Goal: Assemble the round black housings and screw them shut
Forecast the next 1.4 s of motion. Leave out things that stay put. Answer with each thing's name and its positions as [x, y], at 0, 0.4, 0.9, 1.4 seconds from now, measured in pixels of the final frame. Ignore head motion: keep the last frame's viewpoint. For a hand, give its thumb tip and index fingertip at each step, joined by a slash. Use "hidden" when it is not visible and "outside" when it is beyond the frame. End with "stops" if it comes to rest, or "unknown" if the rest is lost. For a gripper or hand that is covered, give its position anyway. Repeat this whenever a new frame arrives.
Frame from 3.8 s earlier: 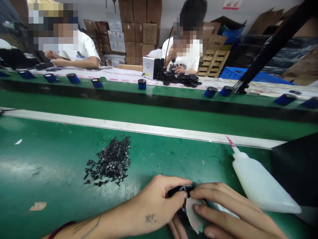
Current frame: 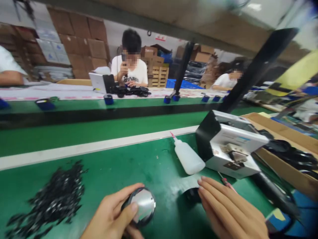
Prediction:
round black lid: [194, 196] [185, 189] [171, 207] [168, 205]
right hand: [203, 198]/[191, 189] [195, 198]/[191, 186] [181, 193]/[179, 195] [181, 212]/[169, 194]

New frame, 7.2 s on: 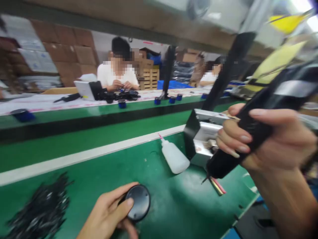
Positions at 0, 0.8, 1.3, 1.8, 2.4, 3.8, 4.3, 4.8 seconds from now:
black electric screwdriver: [261, 123] [155, 147] [265, 113] [250, 110] [147, 123] outside [306, 100] [264, 125]
right hand: [239, 113]/[232, 114] [109, 187]/[127, 170] [250, 102]/[259, 106] [235, 99]/[241, 104] [122, 119]/[134, 121] outside [285, 93]/[284, 99] [252, 113]/[245, 114]

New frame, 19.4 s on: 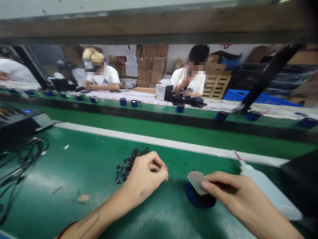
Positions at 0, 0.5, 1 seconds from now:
silver round plate: [198, 182] [206, 203] hidden
small black plastic piece: [165, 168] [188, 184] [189, 188]
left hand: [162, 169]/[163, 171] [190, 188]/[189, 181] [195, 199]/[193, 186]
right hand: [199, 181]/[197, 187] [206, 192]/[196, 189] unknown

